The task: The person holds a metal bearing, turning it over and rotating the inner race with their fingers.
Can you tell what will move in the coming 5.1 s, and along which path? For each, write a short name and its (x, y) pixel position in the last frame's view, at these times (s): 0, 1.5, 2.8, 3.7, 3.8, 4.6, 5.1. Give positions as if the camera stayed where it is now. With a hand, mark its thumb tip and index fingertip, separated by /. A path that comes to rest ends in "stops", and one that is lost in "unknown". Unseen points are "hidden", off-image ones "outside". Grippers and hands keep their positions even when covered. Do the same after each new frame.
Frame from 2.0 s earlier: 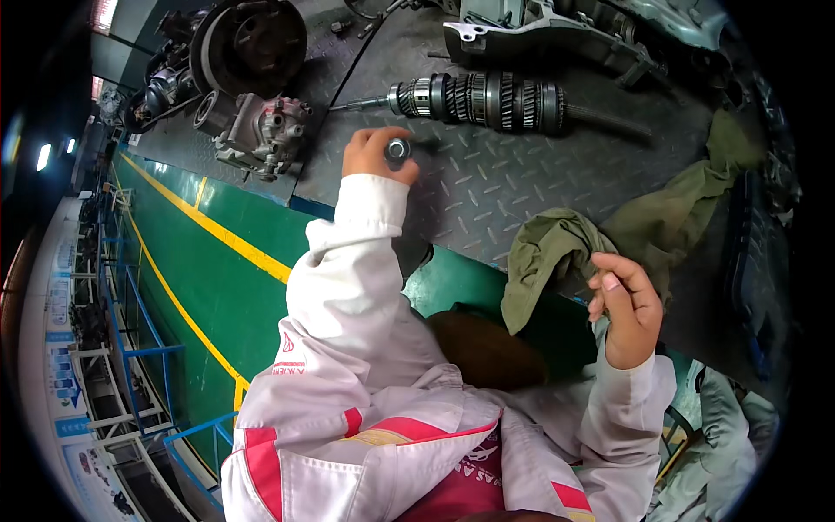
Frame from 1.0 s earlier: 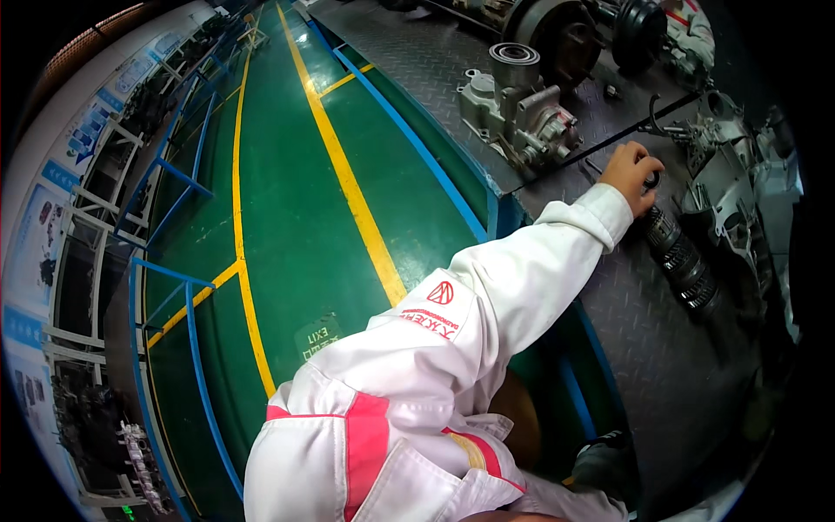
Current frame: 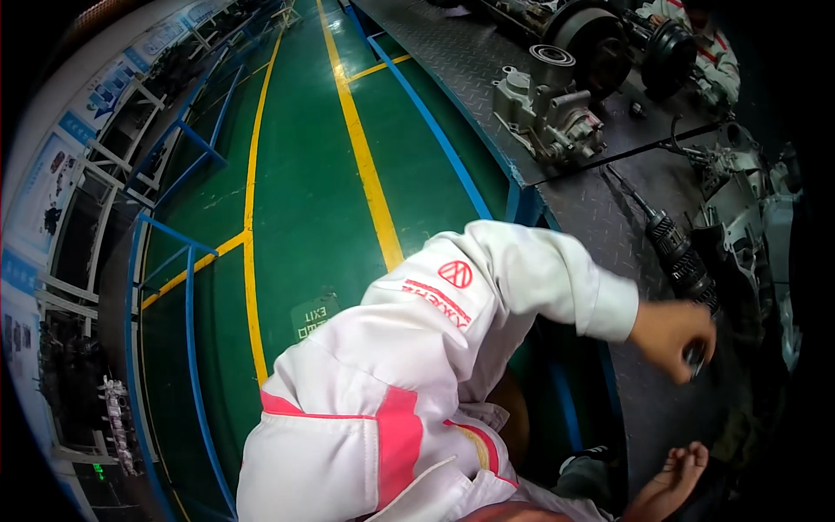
metal ball bearing: (694, 354) (627, 423) (641, 424) (627, 425) (626, 424) (638, 426) (648, 431)
left hand: (680, 380)/(701, 361) (631, 430)/(639, 424) (660, 394)/(626, 438) (615, 441)/(613, 443) (611, 443)/(614, 441) (572, 453)/(583, 446) (575, 460)/(586, 453)

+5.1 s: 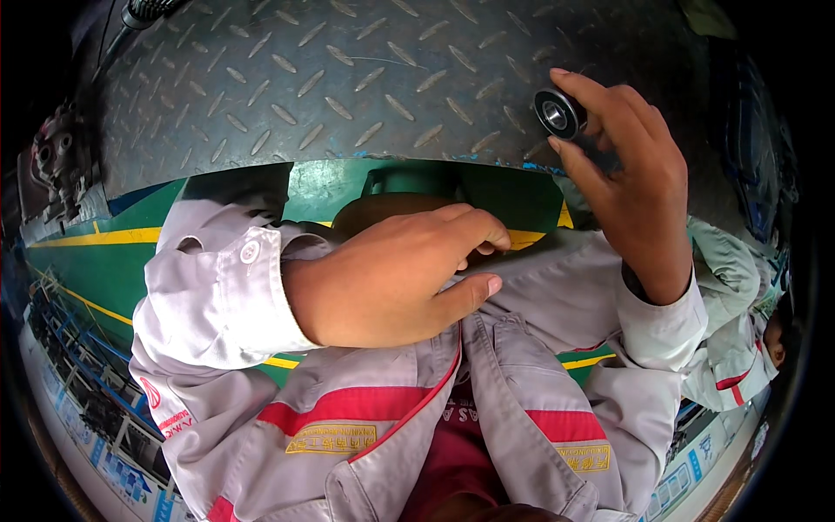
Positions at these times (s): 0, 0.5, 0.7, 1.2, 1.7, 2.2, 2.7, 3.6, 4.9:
metal ball bearing: (558, 114) (553, 105) (553, 105) (553, 105) (555, 104) (558, 21) outside (521, 77) (447, 64)
left hand: (488, 289)/(500, 246) (502, 228)/(511, 213) (499, 217)/(509, 207) (428, 71)/(500, 124) (405, 49)/(501, 112) (512, 81)/(510, 25) (518, 32)/outside (490, 117)/(535, 33) (408, 104)/(414, 65)
right hand: (576, 142)/(559, 79) (581, 146)/(570, 65) (589, 136)/(586, 60) (600, 119)/(590, 62) (624, 141)/(595, 126) (634, 137)/(606, 109) (590, 133)/(591, 113) (540, 168)/(536, 136) (459, 125)/(469, 114)

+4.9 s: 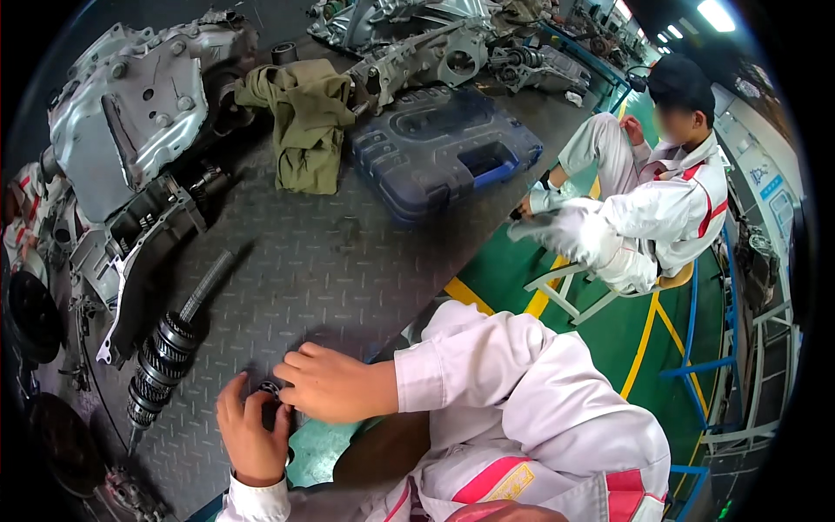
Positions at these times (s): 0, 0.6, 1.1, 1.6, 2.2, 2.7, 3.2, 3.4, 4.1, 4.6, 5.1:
metal ball bearing: (269, 390) (269, 400) (268, 398) (273, 393) (286, 395) (289, 377) (285, 380) (284, 381) (278, 387) (285, 386) (285, 386)
left hand: (280, 412)/(263, 397) (278, 414)/(266, 405) (276, 414)/(261, 398) (283, 420)/(255, 392) (293, 423)/(270, 389) (287, 418)/(263, 384) (287, 416)/(265, 382) (294, 419)/(273, 385) (295, 439)/(268, 397) outside outside
right hand: (303, 404)/(300, 397) (292, 397)/(290, 390) (294, 402)/(290, 391) (301, 410)/(291, 390) (309, 398)/(287, 374) (306, 370)/(283, 350) (310, 375)/(293, 363) (321, 370)/(303, 359) (386, 293)/(379, 282) (534, 303)/(551, 318) (483, 276)/(508, 285)

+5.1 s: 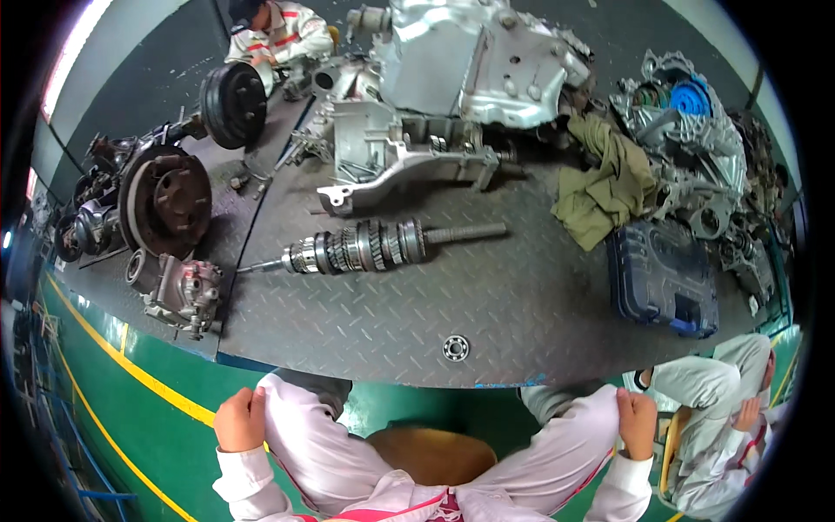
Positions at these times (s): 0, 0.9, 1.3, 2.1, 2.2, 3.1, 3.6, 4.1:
left hand: (257, 390)/(247, 408) (420, 373)/(435, 319) (426, 373)/(451, 328) (436, 364)/(452, 338) (436, 365)/(452, 340) (441, 369)/(457, 344) stops
right hand: (620, 391)/(627, 411) (479, 366)/(488, 342) (477, 370)/(482, 354) (479, 366)/(470, 338) (478, 366)/(470, 337) (476, 358)/(473, 334) (473, 366)/(474, 340) (477, 366)/(478, 344)

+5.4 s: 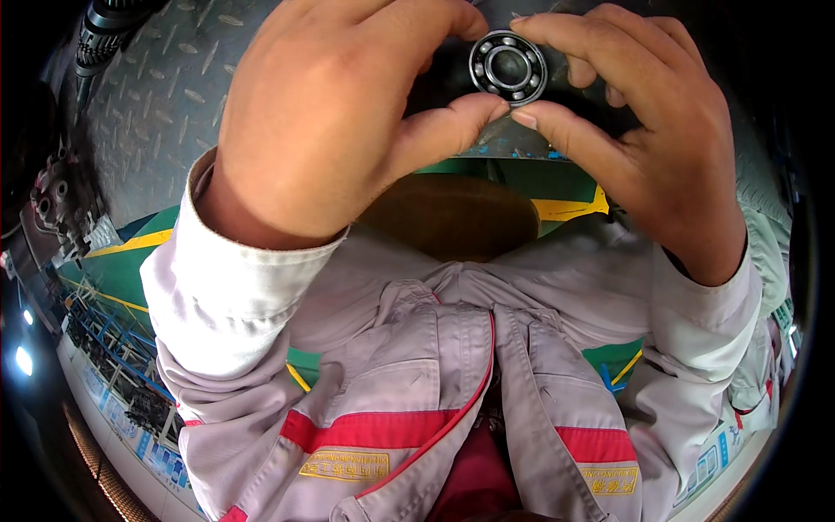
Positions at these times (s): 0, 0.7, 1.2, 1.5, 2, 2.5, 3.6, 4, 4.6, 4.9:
metal ball bearing: (508, 69) (513, 65) (516, 65) (515, 69) (518, 77) (531, 97) (530, 76) (536, 71) (567, 64) (574, 61)
left hand: (452, 103)/(484, 45) (452, 109)/(485, 52) (446, 115)/(478, 58) (453, 116)/(487, 59) (454, 117)/(484, 60) (471, 125)/(502, 71) (486, 110)/(533, 50) (488, 107)/(534, 52) (482, 113)/(522, 63) (482, 118)/(522, 67)
right hand: (535, 111)/(534, 41) (539, 109)/(545, 40) (540, 102)/(546, 35) (540, 97)/(546, 35) (568, 121)/(540, 46) (578, 136)/(554, 63) (570, 121)/(561, 54) (557, 111)/(562, 58) (569, 101)/(571, 34) (583, 103)/(579, 35)

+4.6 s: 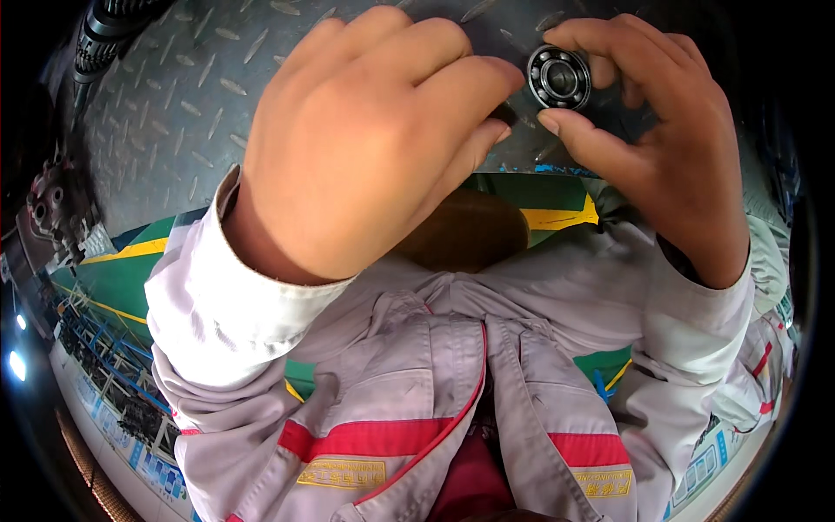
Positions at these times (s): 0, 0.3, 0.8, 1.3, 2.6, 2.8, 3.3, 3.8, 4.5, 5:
metal ball bearing: (558, 78) (565, 75) (566, 68) (609, 14) (517, 122) (534, 118) (527, 94) (518, 59) stops
left hand: (475, 127)/(514, 78) (475, 132)/(514, 83) (493, 142)/(538, 102) (463, 135)/(502, 95) (461, 136)/(472, 82) (473, 135)/(486, 79) (471, 110)/(513, 56) (453, 76)/(473, 3) (416, 78)/(434, 16) (426, 86)/(453, 29)
right hand: (560, 114)/(563, 49) (574, 116)/(571, 50) (580, 97)/(580, 34) (598, 40)/(620, 6) (548, 156)/(521, 84) (562, 158)/(534, 76) (555, 140)/(551, 36) (593, 68)/(589, 26) (607, 88)/(580, 39) (593, 96)/(579, 38)

